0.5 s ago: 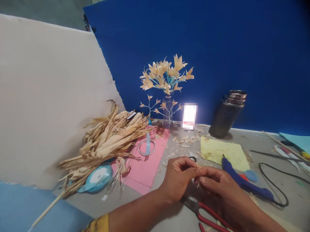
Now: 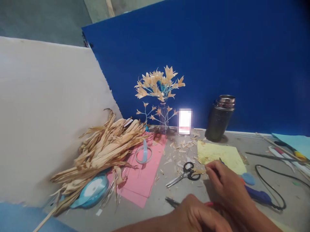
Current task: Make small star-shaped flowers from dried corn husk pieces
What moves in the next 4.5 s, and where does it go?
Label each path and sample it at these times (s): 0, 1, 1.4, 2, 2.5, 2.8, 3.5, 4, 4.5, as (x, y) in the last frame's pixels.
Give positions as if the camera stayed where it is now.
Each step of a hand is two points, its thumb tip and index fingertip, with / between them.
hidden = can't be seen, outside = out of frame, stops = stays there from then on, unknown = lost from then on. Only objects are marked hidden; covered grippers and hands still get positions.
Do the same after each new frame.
thin wire stem with small husk flower: (195, 182) (198, 178) (191, 170) (203, 181) (201, 179) (200, 183) (194, 171) (198, 180) (207, 198)
left hand: (228, 226)/(219, 230) (203, 178)/(195, 179) (194, 167)/(188, 171) (212, 192)/(206, 194) (205, 183)/(200, 185) (201, 178)/(197, 181) (195, 170)/(192, 173) (202, 181)/(196, 183) (213, 194)/(205, 199)
right hand: (203, 171)/(206, 180) (202, 167)/(201, 172) (197, 183)/(197, 192) (204, 174)/(199, 178) (201, 174)/(198, 179) (207, 171)/(215, 188) (198, 179)/(207, 202) (196, 178)/(196, 181) (211, 160)/(208, 168)

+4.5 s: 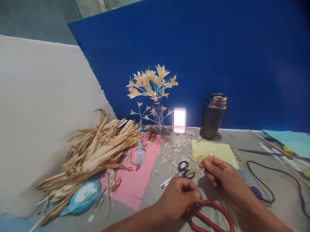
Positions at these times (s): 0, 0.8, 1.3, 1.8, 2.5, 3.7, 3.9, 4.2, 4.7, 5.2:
blue hot glue gun: (253, 191) (253, 191) (253, 191) (253, 191) (253, 191) (253, 191) (253, 191) (253, 191) (227, 179) (224, 177)
thin wire stem with small husk flower: (201, 198) hidden hidden hidden hidden (187, 193) stops
small corn husk petal: hidden hidden hidden hidden hidden (178, 142) (202, 150) (200, 161) (189, 157) (189, 144)
left hand: (206, 194)/(199, 199) (174, 168)/(176, 173) (165, 145)/(166, 146) (169, 141)/(171, 143) (175, 139)/(177, 142) (183, 140)/(180, 142) (198, 145)/(195, 148) (205, 154)/(199, 155) (192, 153)/(187, 158) (187, 144)/(189, 147)
right hand: (203, 160)/(201, 167) (197, 166)/(199, 172) (194, 183)/(193, 188) (193, 186)/(193, 192) (193, 183)/(193, 189) (202, 156)/(199, 163) (208, 154)/(203, 156) (205, 157)/(199, 159) (243, 187)/(236, 180) (241, 188)/(233, 182)

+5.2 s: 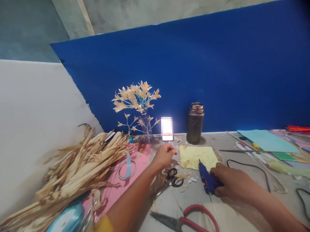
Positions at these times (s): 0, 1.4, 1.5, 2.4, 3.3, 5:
blue hot glue gun: (209, 180) (211, 160) (210, 160) (208, 160) (206, 162) (204, 164)
small corn husk petal: (176, 151) (180, 153) (180, 152) (181, 154) stops
left hand: (175, 152)/(176, 154) (183, 153)/(179, 156) (183, 154)/(179, 156) (184, 155)/(180, 157) stops
right hand: (224, 188)/(218, 183) (209, 162)/(207, 172) (208, 163)/(209, 176) (207, 166)/(203, 172) (205, 169)/(200, 170) (206, 173)/(197, 169)

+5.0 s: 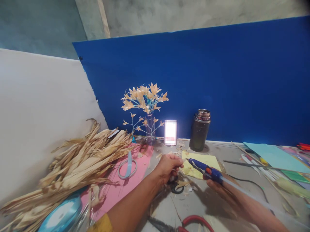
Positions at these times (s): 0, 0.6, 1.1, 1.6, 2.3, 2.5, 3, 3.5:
blue hot glue gun: (208, 171) (207, 172) (207, 172) (208, 174) (212, 198) stops
small corn husk petal: (184, 160) (183, 161) (183, 161) (183, 161) (193, 166) (196, 166) (201, 166) (207, 168)
left hand: (186, 162)/(182, 163) (185, 163)/(182, 164) (184, 162)/(181, 163) (186, 161)/(181, 162) (194, 168)/(190, 164) (197, 166)/(190, 163) (193, 160)/(189, 160) (161, 181)/(162, 187)

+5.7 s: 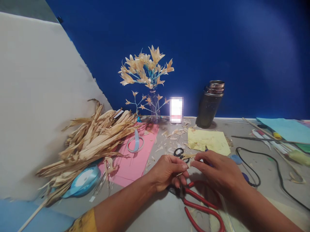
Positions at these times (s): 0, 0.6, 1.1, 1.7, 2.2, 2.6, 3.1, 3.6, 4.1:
thin wire stem with small husk flower: (186, 169) (184, 164) (186, 168) (190, 165) (188, 169) (189, 166) (190, 164) (188, 164) (184, 164)
small corn husk petal: hidden (195, 152) (188, 164) (191, 161) hidden hidden hidden hidden hidden
left hand: (191, 168)/(187, 169) (188, 161)/(183, 164) (190, 162)/(185, 164) (193, 163)/(188, 166) (191, 164)/(186, 161) (191, 165)/(187, 163) (193, 165)/(190, 163) (189, 164)/(187, 167) (184, 163)/(186, 167)

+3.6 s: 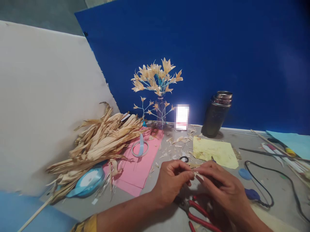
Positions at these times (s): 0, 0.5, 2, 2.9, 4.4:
left hand: (196, 174)/(193, 176) (190, 172)/(192, 177) (190, 173)/(192, 165) (193, 169)/(189, 175) (195, 175)/(190, 176)
right hand: (199, 175)/(193, 173) (201, 167)/(203, 179) (199, 170)/(203, 178) (198, 169)/(200, 178) (195, 169)/(197, 177)

